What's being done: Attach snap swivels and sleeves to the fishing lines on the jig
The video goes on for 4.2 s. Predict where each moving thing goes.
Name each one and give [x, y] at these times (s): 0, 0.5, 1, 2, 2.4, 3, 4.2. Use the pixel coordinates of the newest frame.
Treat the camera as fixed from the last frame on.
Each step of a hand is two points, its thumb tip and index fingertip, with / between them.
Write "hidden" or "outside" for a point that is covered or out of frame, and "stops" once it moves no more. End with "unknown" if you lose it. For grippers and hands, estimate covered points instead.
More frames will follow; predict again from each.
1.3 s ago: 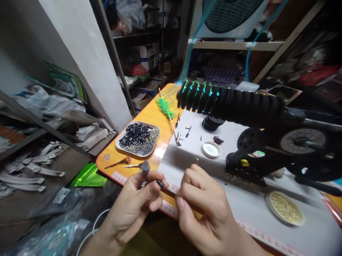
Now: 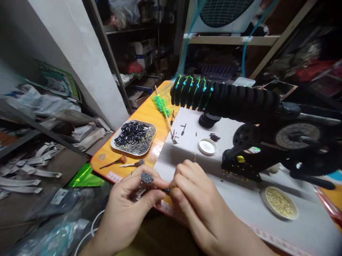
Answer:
bundle of gray rubber stoppers on wires: [146, 179] [149, 184] [136, 175] [154, 196] [137, 222] [116, 183] [145, 173]
left hand: [166, 188]/[168, 188] [170, 190]/[172, 189] [154, 183]/[154, 193] [164, 203]/[169, 226] [149, 220]/[170, 251] [149, 182]/[149, 186] [154, 173]/[155, 184]
right hand: [175, 188]/[176, 206] [176, 188]/[177, 206] [168, 192]/[162, 191] [176, 188]/[177, 191] [192, 153]/[181, 157] [163, 201]/[154, 190] [177, 174]/[170, 178]

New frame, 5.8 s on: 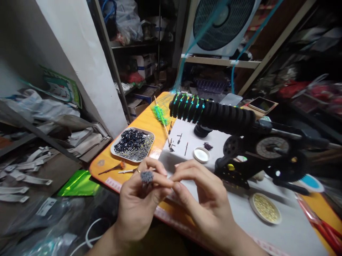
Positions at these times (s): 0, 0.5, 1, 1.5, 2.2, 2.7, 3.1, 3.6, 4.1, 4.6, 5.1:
bundle of gray rubber stoppers on wires: [147, 177] [132, 177] [130, 171] [147, 184] [76, 164] [81, 164] [112, 167] [147, 193] [129, 189] [128, 190] [125, 196]
bundle of orange rubber stoppers on wires: [119, 166] [119, 166] [119, 166] [119, 166] [119, 166] [119, 166] [119, 166] [157, 187] [138, 181] [137, 183] [136, 189]
left hand: [169, 185]/[167, 183] [147, 194]/[147, 196] [148, 176]/[150, 173] [160, 192]/[162, 199] [84, 165]/[92, 169] [95, 165]/[99, 164] [118, 167]/[118, 169] [164, 191]/[157, 197] [147, 185]/[145, 198] [146, 186]/[144, 200] [139, 186]/[137, 190]
right hand: [175, 183]/[170, 187] [180, 161]/[172, 162] [189, 138]/[187, 144] [177, 209]/[170, 206] [165, 190]/[161, 195] [162, 199]/[154, 202] [163, 193]/[153, 196] [164, 185]/[158, 186] [167, 187]/[160, 191] [164, 190]/[158, 192] [167, 193]/[162, 196]

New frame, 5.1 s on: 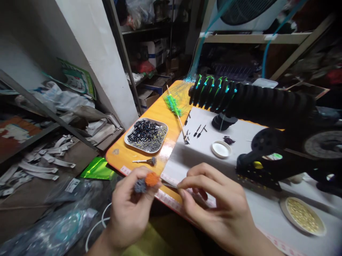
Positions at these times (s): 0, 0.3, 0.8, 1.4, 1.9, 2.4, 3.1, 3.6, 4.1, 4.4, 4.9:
bundle of gray rubber stoppers on wires: [141, 186] [123, 162] [123, 158] [169, 183] [157, 182] [154, 183] [147, 177] [143, 148] [140, 132] [151, 164] [152, 168]
bundle of orange rubber stoppers on wires: [152, 180] [132, 157] [132, 156] stops
left hand: [155, 177]/[152, 182] [131, 162]/[129, 163] [131, 160]/[133, 160] [176, 186]/[182, 188] [167, 182]/[173, 193] [163, 183]/[167, 194] [155, 173]/[153, 181] [136, 135]/[144, 135] [148, 137]/[148, 138] [172, 171]/[170, 173] [182, 179]/[168, 182]
right hand: [185, 187]/[181, 191] [192, 182]/[190, 186] [188, 179]/[181, 182] [185, 184]/[179, 187] [186, 186]/[178, 189] [184, 187]/[176, 186] [183, 191]/[175, 199] [186, 186]/[182, 192] [188, 179]/[183, 184] [187, 186]/[189, 191] [185, 194]/[188, 196]

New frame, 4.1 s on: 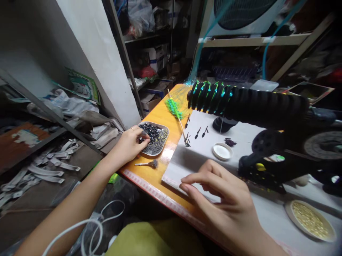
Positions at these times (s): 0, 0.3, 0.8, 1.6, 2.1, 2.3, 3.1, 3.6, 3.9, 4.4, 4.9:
bundle of gray rubber stoppers on wires: [142, 135] [152, 166] [152, 170] [151, 171] [155, 203] [150, 187] [154, 199] [121, 209] [161, 173] [171, 180] [151, 179]
left hand: [149, 140]/[149, 141] [173, 173]/[170, 175] [182, 180]/[168, 183] [183, 182]/[168, 186] [178, 194]/[179, 195] [185, 200]/[178, 187] [168, 206]/[171, 216] [151, 196]/[145, 194] [166, 174]/[171, 180] [179, 182]/[178, 191] [163, 181]/[163, 195]
right hand: [188, 181]/[183, 185] [187, 187]/[188, 192] [185, 195]/[188, 196] [184, 197]/[187, 198] [183, 189]/[178, 189] [183, 193]/[180, 196] [209, 155]/[199, 155] [173, 215]/[163, 209] [185, 189]/[178, 194] [182, 183]/[177, 183] [186, 180]/[178, 181]

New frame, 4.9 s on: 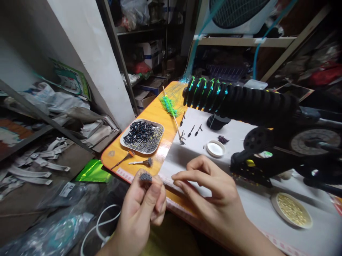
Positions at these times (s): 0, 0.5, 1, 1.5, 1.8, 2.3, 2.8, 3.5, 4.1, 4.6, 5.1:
bundle of gray rubber stoppers on wires: [145, 178] [153, 178] [111, 182] [119, 157] [139, 173] [155, 182] [147, 172] [150, 172] [151, 173] [109, 166] [125, 156]
bundle of orange rubber stoppers on wires: [128, 156] [128, 156] [128, 156] [130, 156] [159, 171] [173, 177] [158, 172] [160, 173] [161, 173] [123, 161] hidden
left hand: [158, 180]/[157, 194] [164, 183]/[164, 194] [129, 170]/[122, 171] [127, 160]/[125, 162] [160, 176]/[153, 180] [174, 179]/[168, 180] [166, 175]/[164, 185] [170, 178]/[167, 188] [170, 178]/[168, 184] [131, 163]/[129, 161] [133, 159]/[133, 160]
right hand: [181, 179]/[173, 179] [179, 188]/[170, 184] [178, 192]/[170, 198] [176, 187]/[168, 189] [175, 185]/[169, 184] [182, 180]/[177, 182] [187, 170]/[184, 177] [186, 171]/[186, 181] [180, 184]/[175, 184] [187, 181]/[184, 187] [181, 179]/[176, 184]

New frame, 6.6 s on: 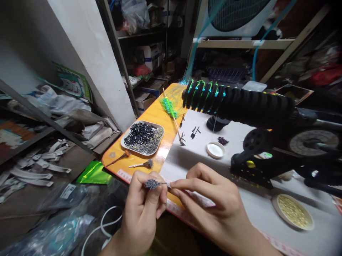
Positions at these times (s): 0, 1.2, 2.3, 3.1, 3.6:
bundle of gray rubber stoppers on wires: [151, 184] [155, 182] [161, 185] [166, 182] [166, 179]
left hand: [159, 182]/[158, 191] [163, 184]/[160, 195] [168, 192]/[165, 201] [174, 188]/[174, 193] [170, 184]/[170, 190]
right hand: [180, 188]/[170, 189] [181, 181]/[175, 184] [181, 185]/[177, 193] [178, 190]/[169, 185] [180, 191]/[172, 191]

